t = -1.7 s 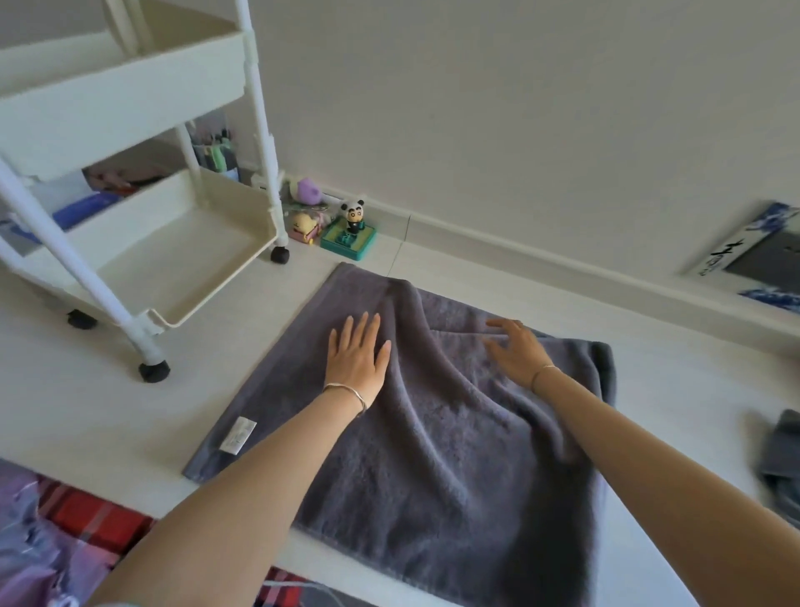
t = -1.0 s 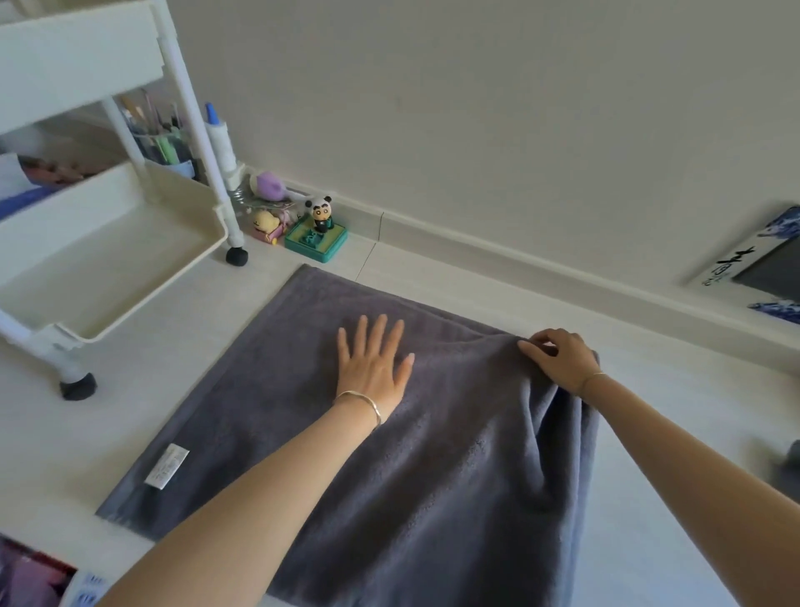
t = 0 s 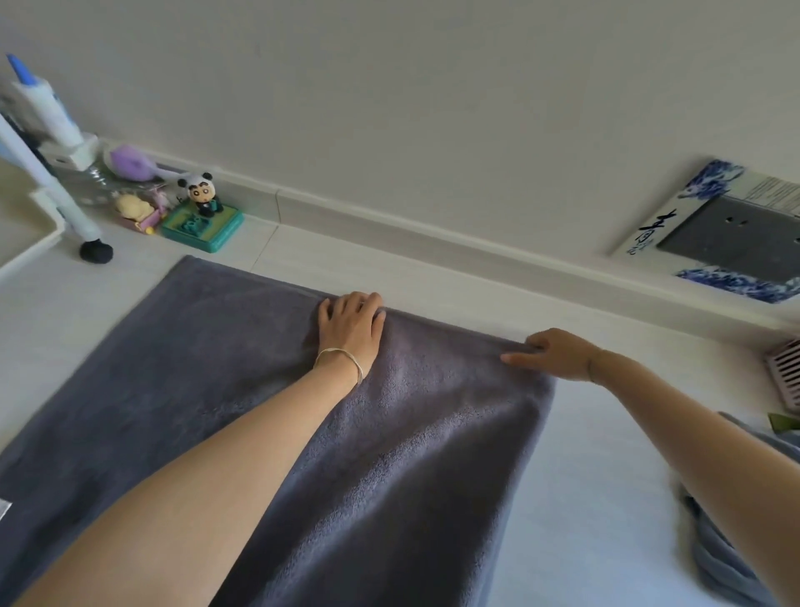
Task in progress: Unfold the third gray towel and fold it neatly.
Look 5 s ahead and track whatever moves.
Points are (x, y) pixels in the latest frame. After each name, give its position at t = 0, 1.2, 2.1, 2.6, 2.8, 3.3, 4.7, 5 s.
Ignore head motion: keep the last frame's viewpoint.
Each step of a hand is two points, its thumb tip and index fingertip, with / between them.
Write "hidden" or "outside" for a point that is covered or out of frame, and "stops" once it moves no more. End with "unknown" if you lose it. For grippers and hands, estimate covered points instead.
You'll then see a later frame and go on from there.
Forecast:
gray towel: (281, 438) (248, 474) (258, 486) (278, 467) (277, 476) (285, 462) (342, 417) (343, 424)
left hand: (378, 308)/(376, 312) outside/(401, 554) outside/(410, 518) (357, 538)/(369, 475) (348, 576)/(372, 481) (342, 535)/(357, 463) (329, 281)/(320, 276) (311, 291)/(292, 284)
right hand: (502, 358)/(537, 366) outside outside outside outside (405, 572)/(438, 506) (414, 311)/(420, 305) (421, 333)/(431, 329)

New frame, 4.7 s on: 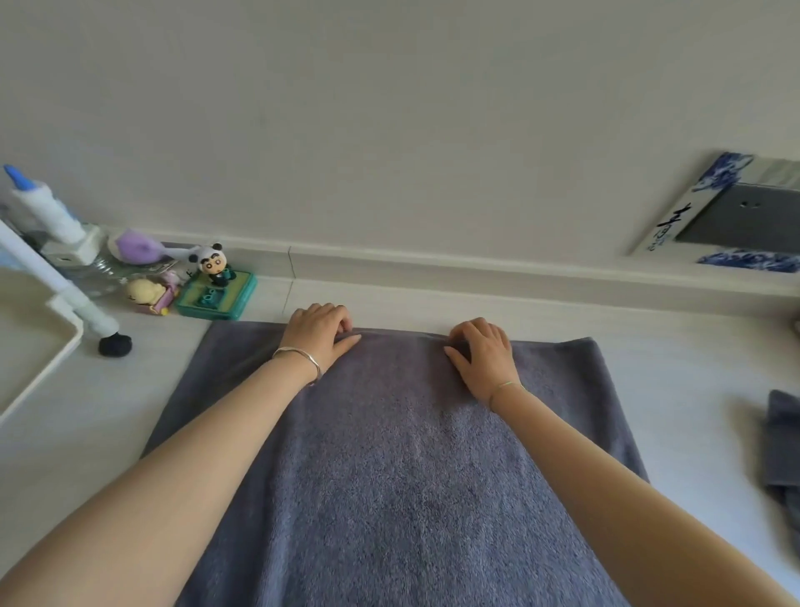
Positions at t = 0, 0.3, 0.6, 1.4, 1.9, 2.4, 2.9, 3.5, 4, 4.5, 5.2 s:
gray towel: (400, 469) (404, 477) (423, 487) (427, 503) (417, 518) (413, 546) (425, 556) (456, 550) (452, 550) (437, 526) (435, 541)
left hand: (359, 330)/(348, 326) (344, 343)/(322, 340) (340, 338)/(333, 339) (395, 407)/(385, 358) (512, 510)/(497, 466) outside/(514, 573) outside/(546, 567) (274, 568)/(251, 511) outside/(345, 546) outside/(467, 582) outside
right hand: (450, 344)/(453, 336) (462, 365)/(470, 359) (483, 381)/(493, 371) (559, 396)/(572, 365) (654, 493)/(662, 448) outside/(581, 571) outside/(627, 580) outside/(587, 547) outside/(512, 531) (688, 587)/(686, 545) outside

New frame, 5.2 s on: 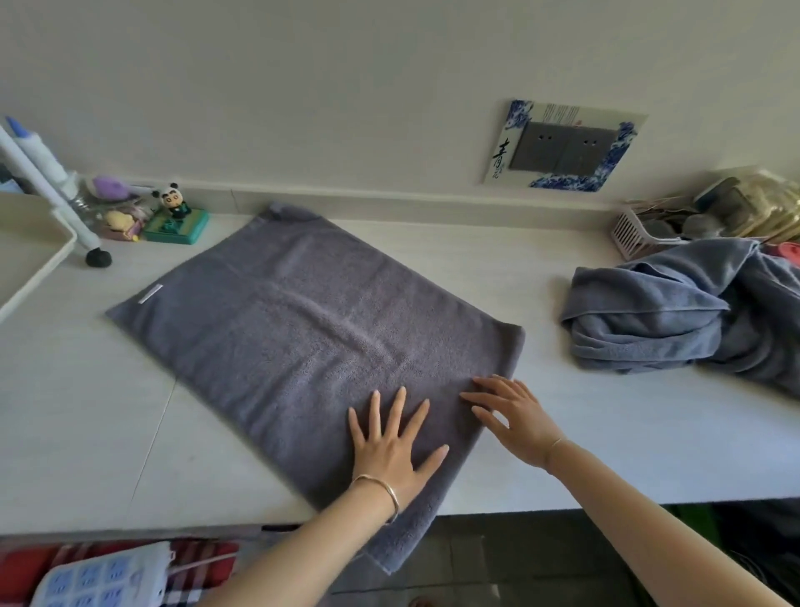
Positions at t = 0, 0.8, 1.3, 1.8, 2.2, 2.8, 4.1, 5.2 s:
gray towel: (331, 344) (343, 356) (373, 392) (371, 380) (389, 381) (400, 378) (392, 339) (390, 339)
left hand: (447, 442)/(425, 414) (413, 512)/(403, 459) (398, 459)/(405, 468) (344, 389)/(313, 351) (375, 408)/(347, 363) (314, 336)/(303, 334) (278, 298)/(274, 305) (337, 359)/(317, 334)
right hand: (476, 405)/(460, 394) (483, 451)/(455, 426) (527, 430)/(532, 421) (444, 353)/(440, 325) (461, 392)/(460, 352) (478, 332)/(491, 327) (475, 274)/(479, 272) (453, 337)/(464, 311)

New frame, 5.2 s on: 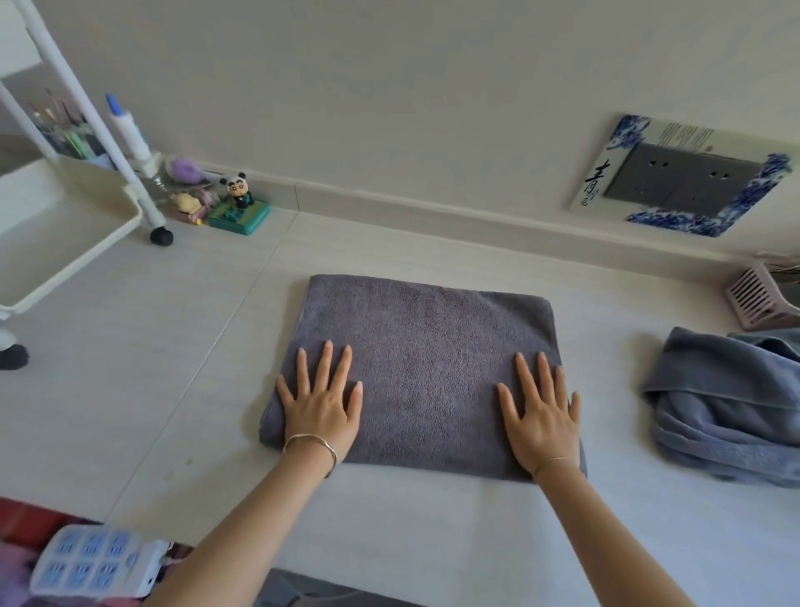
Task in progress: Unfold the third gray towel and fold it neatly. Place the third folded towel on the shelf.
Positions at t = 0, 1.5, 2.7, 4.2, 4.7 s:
gray towel: (425, 373) (350, 367) (331, 361) (305, 373) (132, 191)
left hand: (360, 384)/(347, 351) (268, 332)/(287, 340) (285, 334)/(296, 307) (283, 336)/(289, 302) outside/(59, 5)
right hand: (500, 385)/(519, 356) (350, 332)/(369, 295) (361, 328)/(388, 297) (312, 328)/(340, 333) (72, 91)/(100, 46)

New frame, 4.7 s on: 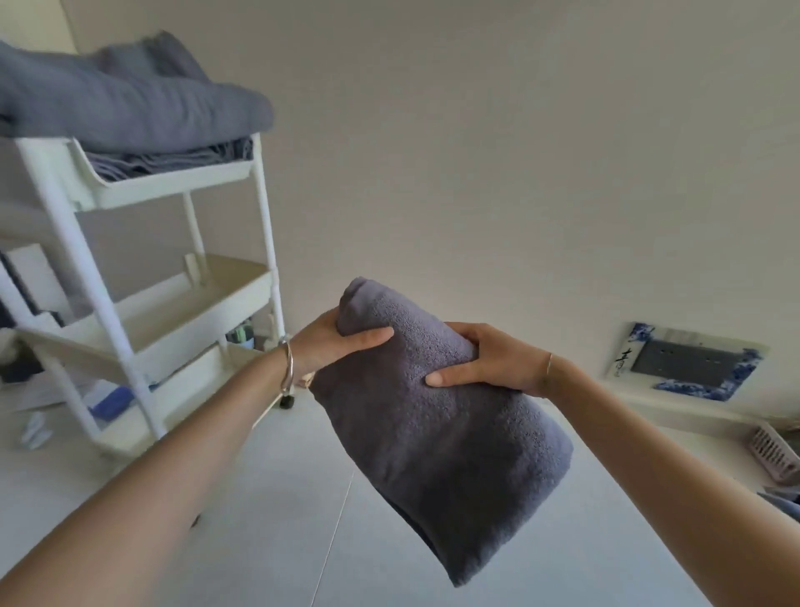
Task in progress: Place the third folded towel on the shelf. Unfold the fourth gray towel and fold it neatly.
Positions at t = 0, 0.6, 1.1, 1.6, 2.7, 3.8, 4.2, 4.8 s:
gray towel: (438, 426) (360, 351) (361, 335) (338, 360) (211, 242) (175, 259) (178, 278) (179, 278)
left hand: (401, 336)/(386, 326) (322, 255)/(307, 262) (271, 239)/(255, 263) (255, 322)/(235, 355) (212, 239)/(157, 228) (218, 284)/(149, 294) (223, 326)/(148, 333) (191, 305)/(166, 308)
right hand: (425, 382)/(414, 349) (432, 358)/(412, 343) (419, 346)/(383, 344) (386, 307)/(362, 319) (219, 207)/(222, 222) (197, 267)/(203, 286) (221, 286)/(239, 299) (227, 281)/(214, 284)

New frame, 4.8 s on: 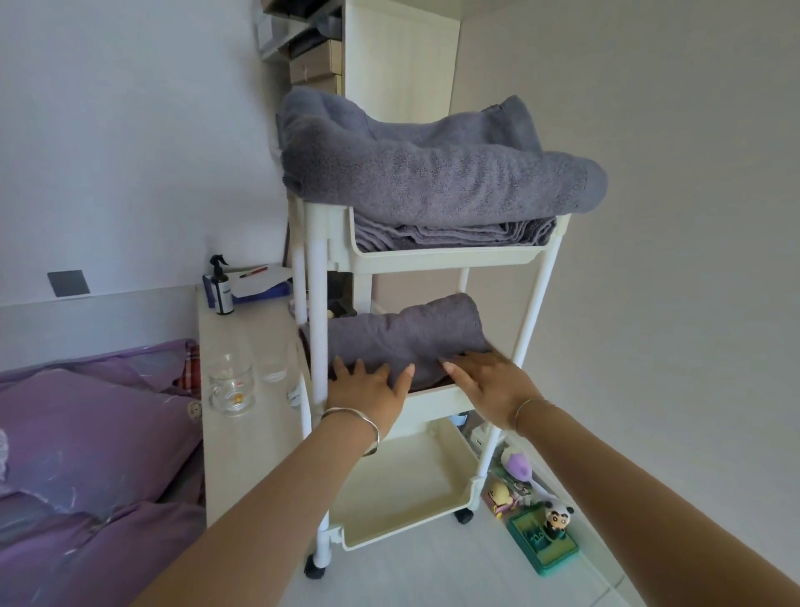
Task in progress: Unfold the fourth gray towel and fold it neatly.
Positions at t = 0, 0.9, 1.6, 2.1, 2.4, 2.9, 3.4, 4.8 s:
gray towel: (402, 344) (488, 363) stops
left hand: (403, 374)/(389, 362) outside unknown

